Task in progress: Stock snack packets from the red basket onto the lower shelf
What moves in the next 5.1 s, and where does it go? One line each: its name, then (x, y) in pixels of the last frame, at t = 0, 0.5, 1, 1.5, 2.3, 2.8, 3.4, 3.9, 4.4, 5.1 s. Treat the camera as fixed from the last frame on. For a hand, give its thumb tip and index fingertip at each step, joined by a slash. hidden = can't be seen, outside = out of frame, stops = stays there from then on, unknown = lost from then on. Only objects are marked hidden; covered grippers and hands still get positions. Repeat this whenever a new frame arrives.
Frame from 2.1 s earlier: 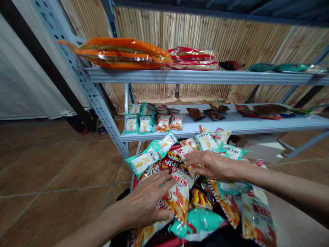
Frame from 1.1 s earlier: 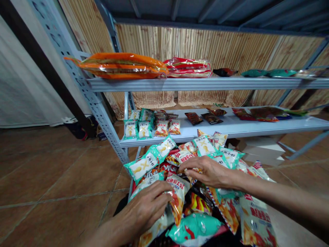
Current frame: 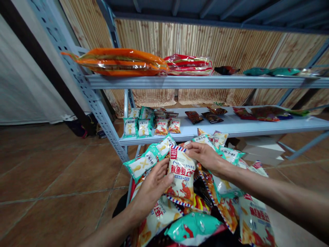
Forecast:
white and orange shrimp snack packet: (181, 176) (178, 173) (181, 173) (182, 173) (172, 163) (172, 161) (174, 152) (174, 150) stops
left hand: (172, 173)/(171, 158) (175, 176)/(175, 164) (177, 179)/(176, 167) (179, 175)/(179, 164) (166, 160)/(170, 155) (164, 157)/(168, 152) (171, 162)/(170, 152) (167, 162)/(163, 156) (166, 166)/(163, 168) (165, 162)/(162, 166)
right hand: (185, 152)/(184, 153) (181, 151)/(180, 152) (178, 151)/(177, 154) (178, 150)/(177, 153) (179, 152)/(180, 137) (176, 153)/(174, 149) (179, 145)/(179, 144) (181, 142)/(181, 142) (180, 139)/(178, 138) (179, 139)/(177, 138)

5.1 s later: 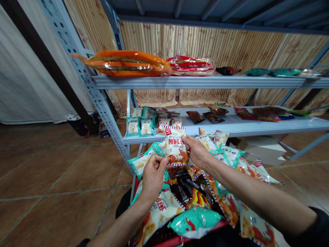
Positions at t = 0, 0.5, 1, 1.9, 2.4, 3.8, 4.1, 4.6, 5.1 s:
white and orange shrimp snack packet: (176, 146) (175, 146) (172, 148) (172, 147) (169, 144) (172, 145) (169, 144) (171, 146) (172, 148)
left hand: (168, 158)/(165, 163) (167, 158)/(164, 153) (170, 155)/(168, 146) (167, 153)/(168, 146) (165, 147)/(165, 148) (170, 146)/(169, 144) (167, 147)/(166, 142) (166, 146)/(168, 143) (171, 151)/(171, 146)
right hand: (182, 137)/(180, 137) (179, 137)/(180, 136) (176, 140)/(176, 138) (177, 142)/(175, 141) (175, 154)/(176, 150) (176, 156)/(179, 158) (179, 152)/(179, 155) (180, 152)/(178, 152) (181, 146)/(178, 147)

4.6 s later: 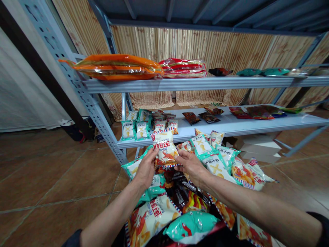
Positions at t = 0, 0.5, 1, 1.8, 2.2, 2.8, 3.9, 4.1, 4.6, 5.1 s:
left hand: (160, 150)/(163, 146) (165, 154)/(166, 149) (168, 158)/(168, 149) (167, 154)/(164, 145) (166, 153)/(164, 144) (169, 159)/(163, 144) (153, 149)/(156, 143) (150, 145)/(152, 143) (153, 146)/(153, 144) (155, 146)/(156, 142)
right hand: (174, 155)/(173, 155) (175, 149)/(173, 149) (177, 144)/(176, 146) (175, 143)/(177, 148) (175, 143)/(178, 147) (172, 142)/(170, 145) (167, 156)/(167, 154) (168, 158)/(169, 155) (169, 161)/(170, 158) (170, 160)/(171, 158)

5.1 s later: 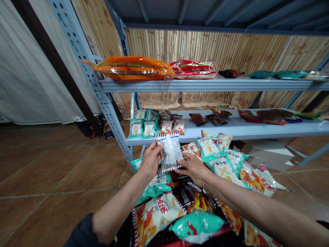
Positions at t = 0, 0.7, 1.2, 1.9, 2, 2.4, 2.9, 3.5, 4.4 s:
white and orange shrimp snack packet: (170, 152) (172, 150) (173, 150) (174, 150) (174, 148) (175, 147) (175, 147) (174, 147) (170, 148)
left hand: (164, 145)/(164, 141) (171, 154)/(173, 146) (171, 154)/(172, 148) (171, 154)/(168, 147) (172, 155)/(168, 147) (173, 157)/(168, 151) (171, 158)/(168, 153) (171, 159)/(168, 150) (169, 154)/(169, 149)
right hand: (177, 159)/(178, 157) (179, 157)/(179, 154) (179, 157)/(179, 155) (180, 150)/(178, 150) (179, 150)/(177, 149) (179, 147)/(178, 148) (179, 146)/(178, 150) (180, 146)/(180, 149) (177, 159)/(176, 148)

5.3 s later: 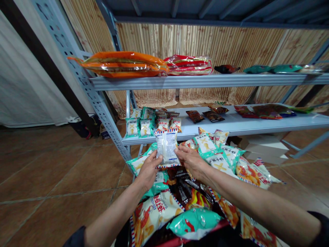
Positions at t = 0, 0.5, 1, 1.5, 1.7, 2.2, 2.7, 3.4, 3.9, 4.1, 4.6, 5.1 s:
white and orange shrimp snack packet: (167, 148) (169, 150) (169, 150) (167, 147) (167, 147) (171, 143) (174, 143) (171, 149) (169, 152) (169, 151) (169, 151) (173, 147)
left hand: (164, 155)/(165, 149) (165, 157)/(167, 151) (166, 158)/(166, 148) (167, 156)/(166, 146) (168, 155)/(166, 145) (160, 150)/(167, 145) (161, 149)/(163, 147) (165, 148)/(167, 143) (161, 141)/(163, 140) (161, 141)/(162, 141) (160, 140)/(162, 140) (165, 149)/(166, 146)
right hand: (174, 150)/(173, 149) (177, 145)/(176, 145) (179, 145)/(181, 143) (177, 150)/(177, 141) (177, 149)/(177, 144) (169, 155)/(170, 140) (177, 153)/(177, 146) (174, 150)/(173, 149) (173, 154)/(171, 151) (173, 157)/(171, 151) (174, 154)/(173, 151) (177, 151)/(174, 148)

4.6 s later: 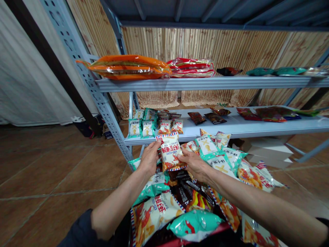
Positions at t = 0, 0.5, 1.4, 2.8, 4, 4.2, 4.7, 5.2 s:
white and orange shrimp snack packet: (171, 152) (174, 148) (175, 145) (175, 147) (173, 147) (172, 146) (171, 143) (173, 136)
left hand: (162, 140)/(164, 141) (167, 150)/(167, 147) (170, 154)/(165, 155) (168, 153)/(165, 154) (165, 155)/(163, 155) (164, 155)/(163, 154) (165, 152)/(162, 152) (166, 144)/(163, 143)
right hand: (176, 155)/(174, 152) (178, 152)/(176, 149) (180, 151)/(178, 147) (179, 148)/(178, 147) (176, 157)/(177, 147) (175, 157)/(177, 147) (176, 149)/(175, 145) (175, 142)/(174, 140)

